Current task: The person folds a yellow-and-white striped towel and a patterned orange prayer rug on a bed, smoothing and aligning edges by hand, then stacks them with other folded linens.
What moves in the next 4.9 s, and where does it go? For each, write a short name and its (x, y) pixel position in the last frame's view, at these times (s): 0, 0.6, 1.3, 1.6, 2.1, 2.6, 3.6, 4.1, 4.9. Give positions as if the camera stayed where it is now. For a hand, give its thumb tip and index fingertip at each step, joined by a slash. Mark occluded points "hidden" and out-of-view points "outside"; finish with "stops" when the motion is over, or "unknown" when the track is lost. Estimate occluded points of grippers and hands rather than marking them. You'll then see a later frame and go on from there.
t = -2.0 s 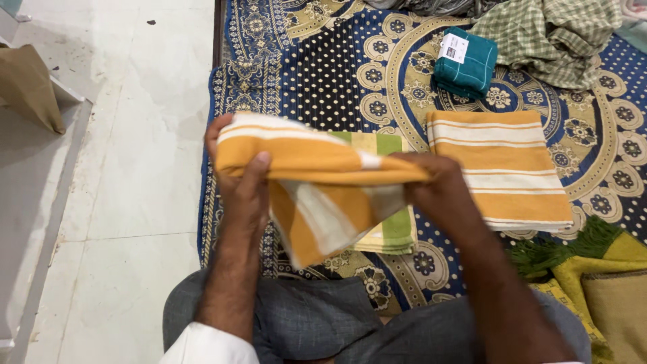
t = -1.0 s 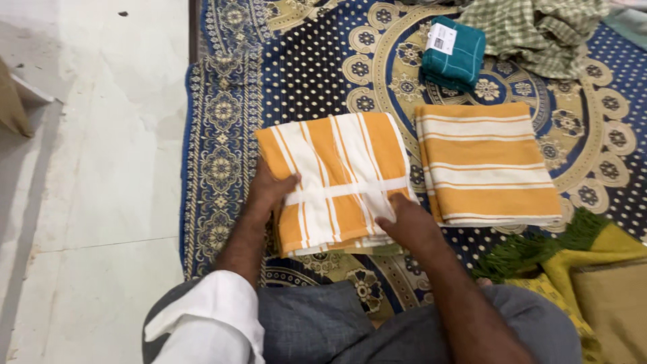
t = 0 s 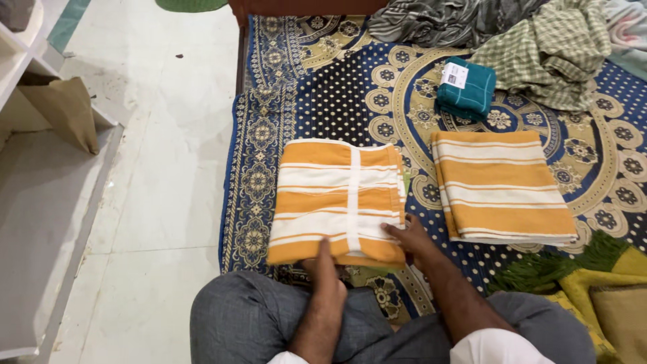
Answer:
yellow striped towel with white band: (339, 202) (339, 204) (361, 206) (362, 207) (363, 207) (377, 192) (367, 198) (370, 197) (309, 155)
yellow-and-white striped towel: (500, 186) (500, 186) (500, 186) (500, 186) (500, 186) (500, 186) (500, 186) (492, 186) (459, 170)
left hand: (324, 236)/(314, 234) (291, 217)/(281, 209) (311, 207)/(304, 208) (319, 216)/(312, 198) (321, 206)/(304, 184) (331, 196)/(323, 148) (321, 222)/(324, 184) (322, 222)/(316, 183) (331, 181)/(326, 179)
right hand: (382, 226)/(398, 217) (379, 229)/(378, 224) (414, 233)/(407, 225) (403, 201)/(404, 193) (405, 210)/(424, 200) (420, 198)/(418, 184) (416, 222)/(419, 205) (435, 202)/(449, 202) (451, 170)/(449, 160)

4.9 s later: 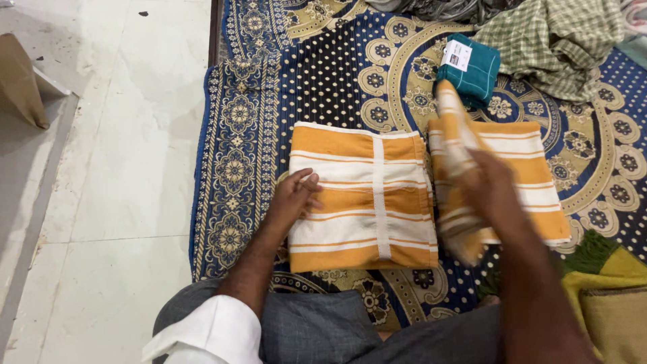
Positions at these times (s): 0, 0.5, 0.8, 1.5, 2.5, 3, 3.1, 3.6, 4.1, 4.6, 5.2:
yellow-and-white striped towel: (460, 167) (390, 193) (396, 194) (379, 188) (369, 184) (359, 197) stops
yellow-and-white striped towel: (521, 177) (521, 177) (521, 177) (521, 177) (521, 177) (521, 177) (521, 177) (521, 177) (521, 177) (496, 175) (416, 200)
left hand: (316, 178)/(311, 172) (354, 220)/(348, 184) (352, 217)/(351, 185) (333, 192)/(320, 154) (318, 200)/(322, 155) (310, 208)/(303, 162) (310, 208)/(300, 163) (319, 207)/(312, 168) (341, 215)/(333, 180) (343, 213)/(336, 179) (325, 180)/(344, 173)
right hand: (453, 171)/(451, 158) (419, 190)/(448, 171) (434, 194)/(435, 206) (432, 197)/(445, 185) (419, 199)/(431, 177) (408, 219)/(429, 177) (403, 219)/(424, 166) (372, 204)/(388, 167) (375, 194)/(379, 174) (441, 200)/(453, 184) (380, 238)/(379, 209)

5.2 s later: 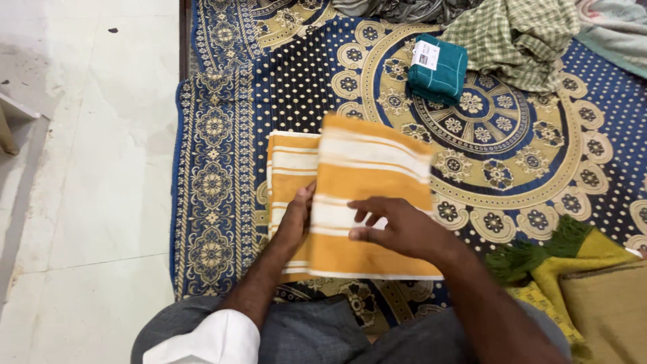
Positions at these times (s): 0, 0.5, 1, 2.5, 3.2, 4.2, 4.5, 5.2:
yellow-and-white striped towel: (293, 182) (293, 182) (293, 182) (293, 182) (293, 182) (293, 182) (293, 182) (251, 162)
yellow-and-white striped towel: (374, 199) (379, 198) (368, 198) (342, 193) (343, 192) (341, 183) (341, 183) (337, 195)
left hand: (303, 185)/(322, 178) (344, 221)/(353, 181) (321, 207)/(323, 177) (288, 192)/(270, 173) (291, 190)/(260, 163) (318, 202)/(302, 166) (316, 201)/(300, 165) (288, 196)/(258, 187)
right hand: (358, 238)/(356, 210) (412, 184)/(418, 192) (417, 189)/(419, 193) (393, 191)/(401, 183) (397, 182)/(407, 173) (308, 164)/(312, 135) (335, 151)/(343, 128) (387, 195)/(401, 194)

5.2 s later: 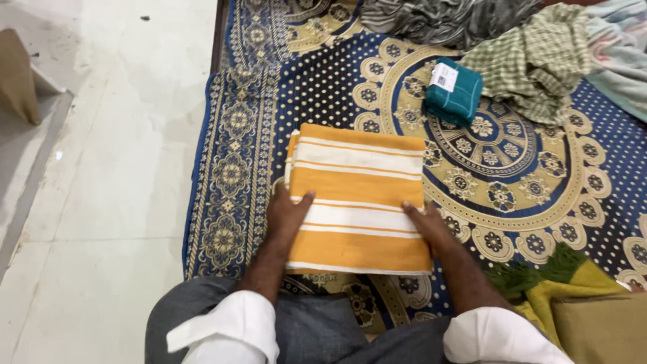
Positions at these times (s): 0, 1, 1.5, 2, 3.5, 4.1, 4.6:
yellow striped towel with white band: hidden hidden hidden (498, 173) (524, 141) (519, 136) (529, 172)
yellow-and-white striped towel: (291, 157) hidden hidden (505, 169) (532, 143) (524, 143) (522, 168)
yellow-and-white striped towel: (359, 199) (394, 208) (586, 168) (559, 182) (604, 169) (599, 206) (599, 206)
green striped towel: hidden hidden hidden (497, 190) (515, 142) (511, 140) hidden
teal towel pack with label: (453, 91) (453, 91) (453, 91) (453, 91) (453, 91) (453, 91) (467, 98)
left hand: (314, 194)/(285, 183) (337, 217)/(326, 191) (511, 189)/(484, 150) (473, 273)/(471, 230) (448, 266)/(452, 237) (448, 268)/(450, 237) (449, 262)/(454, 231)
right hand: (405, 206)/(418, 207) (439, 218)/(434, 194) (641, 195)/(635, 175) (595, 197)/(623, 185) (514, 187)/(515, 163) (496, 185)/(503, 165) (483, 108)/(482, 108)

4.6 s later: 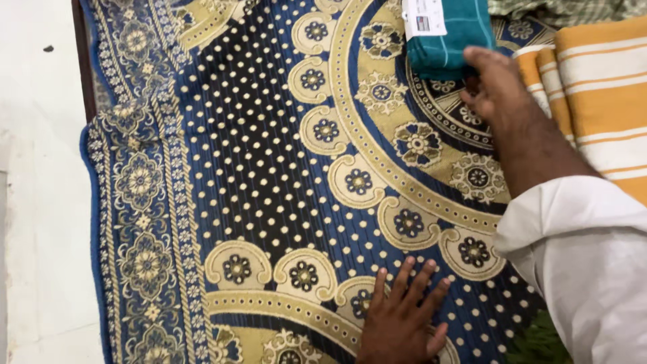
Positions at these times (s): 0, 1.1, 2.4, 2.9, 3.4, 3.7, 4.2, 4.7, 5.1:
teal towel pack with label: (450, 30) outside outside stops
orange and olive fringed prayer rug: outside outside outside outside outside outside (408, 255) (274, 271) (262, 305)
left hand: (446, 329)/(446, 281) (433, 341)/(440, 297) (425, 358)/(437, 350) outside outside (340, 356)/(344, 329) outside/(210, 308) (240, 335)/(211, 304) outside/(283, 342)
right hand: (471, 51)/(472, 48) outside outside outside outside outside outside (356, 327)/(350, 293) outside/(298, 325)

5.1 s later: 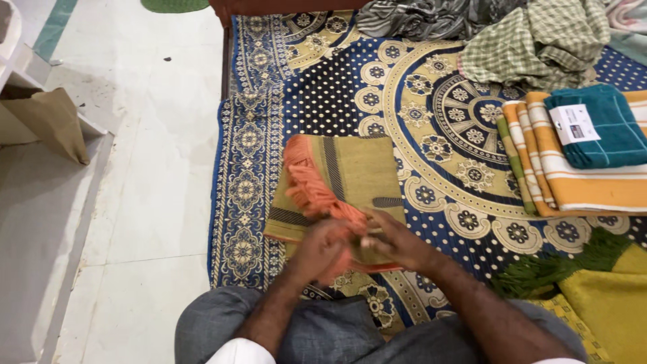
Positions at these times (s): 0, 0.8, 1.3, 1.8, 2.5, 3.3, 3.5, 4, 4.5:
orange and olive fringed prayer rug: (339, 200) (342, 206) (377, 202) (372, 205) (320, 238) (329, 213) (379, 210) (374, 211) (368, 210)
left hand: (343, 243)/(349, 224) (374, 265)/(383, 249) (297, 225)/(280, 217) (271, 183)/(256, 178) (269, 209)/(254, 185) (234, 195)/(232, 181) (235, 186)/(219, 170) (284, 239)/(285, 207) (300, 213)/(308, 181)
right hand: (364, 245)/(362, 210) (402, 214)/(396, 203) (466, 206)/(497, 168) (451, 202)/(452, 173) (318, 315)/(312, 258) (444, 163)/(437, 166) (511, 176)/(507, 172) (389, 240)/(374, 205) (363, 228)/(348, 190)

